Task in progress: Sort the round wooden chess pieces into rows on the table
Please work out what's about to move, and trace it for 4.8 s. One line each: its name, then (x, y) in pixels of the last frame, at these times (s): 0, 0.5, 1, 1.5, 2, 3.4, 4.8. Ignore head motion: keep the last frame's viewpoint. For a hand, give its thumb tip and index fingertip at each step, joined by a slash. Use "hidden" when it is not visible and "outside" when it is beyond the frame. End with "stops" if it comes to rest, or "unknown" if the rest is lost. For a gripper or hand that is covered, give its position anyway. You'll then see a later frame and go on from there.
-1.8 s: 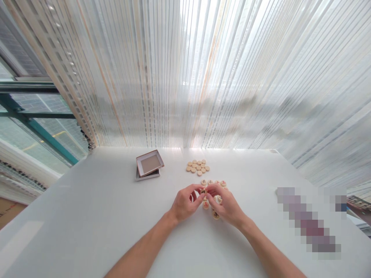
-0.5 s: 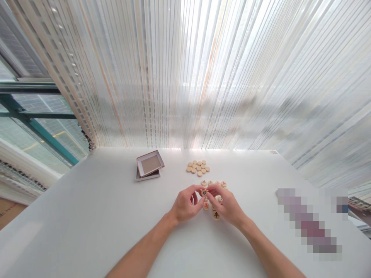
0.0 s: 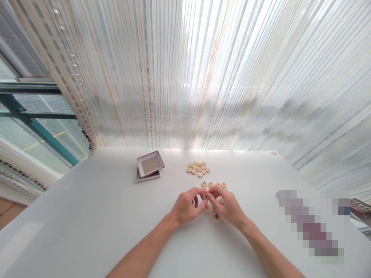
round wooden chess piece with black character: (205, 196) (205, 195) (206, 195) (205, 194) (204, 193) (206, 196) (204, 218)
left hand: (205, 201)/(208, 192) (205, 201)/(208, 192) (204, 201)/(207, 191) (205, 196)/(205, 193) (203, 197)/(205, 189) (205, 203)/(208, 193) (202, 224)/(203, 216)
right hand: (208, 194)/(206, 195) (208, 196)/(207, 196) (210, 194)/(207, 194) (208, 199)/(205, 197) (209, 197)/(205, 194) (208, 194)/(207, 196) (234, 173)/(234, 173)

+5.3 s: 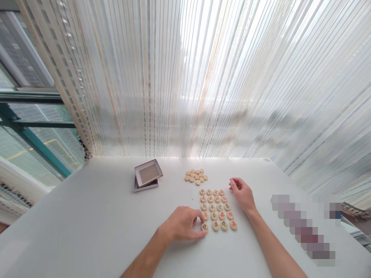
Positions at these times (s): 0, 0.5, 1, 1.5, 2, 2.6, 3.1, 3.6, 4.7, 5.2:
round wooden chess piece with red character: hidden hidden hidden hidden hidden hidden hidden hidden (204, 174) (201, 192)
left hand: (202, 233)/(204, 225) (204, 232)/(206, 222) (204, 230)/(208, 227) (204, 229)/(208, 227) (204, 230)/(209, 223) (205, 218)/(205, 214) (192, 194)/(190, 183) (207, 177)/(206, 167) (209, 177)/(207, 174) (204, 195)/(205, 189)
right hand: (231, 179)/(230, 181) (231, 180)/(230, 181) (230, 180)/(230, 181) (230, 180)/(230, 181) (230, 180)/(230, 182) (230, 180)/(229, 181) (230, 181)/(228, 182) (230, 180)/(228, 182) (229, 181)/(227, 183) (219, 191)/(215, 189)

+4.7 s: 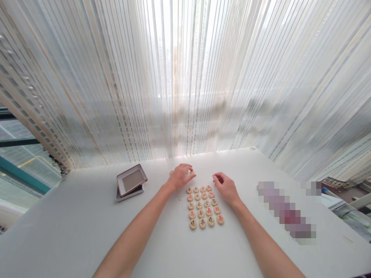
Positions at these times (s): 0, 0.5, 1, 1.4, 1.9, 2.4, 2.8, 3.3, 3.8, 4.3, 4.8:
round wooden chess piece with red character: (190, 173) (184, 192) (183, 203) (184, 206) (185, 206) (185, 204) (185, 203) (186, 203) (186, 203) (186, 203) (187, 206)
left hand: (195, 175)/(193, 172) (186, 196)/(188, 189) (185, 207)/(184, 202) (185, 208)/(185, 205) (186, 209)/(186, 202) (184, 208)/(187, 201) (183, 207)/(187, 201) (183, 208)/(186, 202) (183, 207)/(185, 202) (183, 208)/(186, 201) (184, 206)/(185, 204)
right hand: (214, 176)/(213, 178) (202, 189)/(199, 188) (193, 207)/(187, 205) (188, 209)/(185, 208) (191, 207)/(185, 207) (191, 206)/(184, 204) (191, 205)/(183, 203) (190, 206)/(185, 202) (190, 206)/(184, 202) (190, 208)/(186, 200) (190, 211)/(185, 206)

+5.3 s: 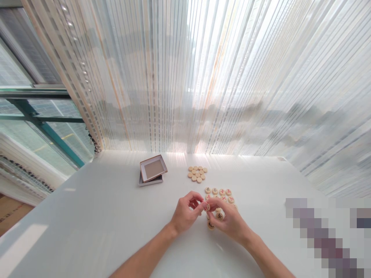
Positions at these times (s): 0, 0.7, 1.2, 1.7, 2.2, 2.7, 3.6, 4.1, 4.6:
left hand: (206, 203)/(204, 203) (206, 204)/(205, 201) (207, 207)/(207, 200) (208, 212)/(210, 205) (208, 211)/(208, 202) (207, 207)/(207, 202) stops

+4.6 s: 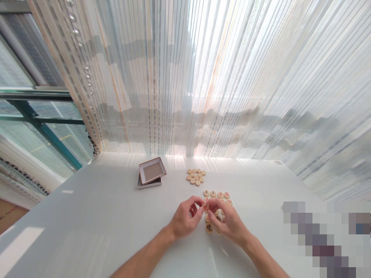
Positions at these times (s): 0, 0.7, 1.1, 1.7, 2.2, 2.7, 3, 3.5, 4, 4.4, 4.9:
round wooden chess piece with red character: (206, 207) (206, 208) (207, 211) (207, 211) (207, 208) (205, 207) (205, 208) (206, 207) (205, 208) (201, 212) (201, 225)
left hand: (204, 208)/(205, 205) (206, 215)/(206, 207) (206, 218)/(208, 210) (206, 218)/(207, 209) (206, 216)/(206, 205) (206, 212)/(204, 206) (205, 209)/(204, 208) (204, 212)/(205, 206) (204, 216)/(205, 207) (201, 218)/(201, 211) (199, 229)/(200, 222)
right hand: (210, 212)/(206, 207) (209, 211)/(207, 208) (208, 209)/(208, 212) (211, 208)/(208, 210) (210, 213)/(208, 209) (209, 215)/(206, 209) (207, 216)/(205, 211) (209, 215)/(206, 209) (209, 212)/(206, 210) (221, 199)/(219, 196) (235, 183)/(235, 184)

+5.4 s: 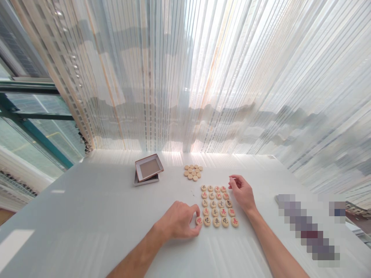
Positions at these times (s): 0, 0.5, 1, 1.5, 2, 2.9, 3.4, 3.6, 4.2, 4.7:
round wooden chess piece: hidden hidden hidden hidden hidden (205, 197) (206, 198) (206, 198) (199, 189) (204, 195)
left hand: (197, 224)/(198, 218) (197, 224)/(197, 218) (194, 201)/(194, 198) (187, 189)/(189, 173) (186, 187)/(189, 178) (207, 199)/(210, 194) (205, 196)/(207, 194) (206, 197)/(205, 196) (200, 189)/(199, 185) (206, 196)/(202, 196)
right hand: (230, 178)/(230, 178) (230, 178)/(229, 179) (229, 178)/(229, 179) (228, 179)/(228, 179) (229, 178)/(228, 178) (209, 200)/(207, 196) (209, 202)/(206, 196) (208, 203)/(204, 196) (217, 194)/(213, 189) (208, 202)/(205, 196)

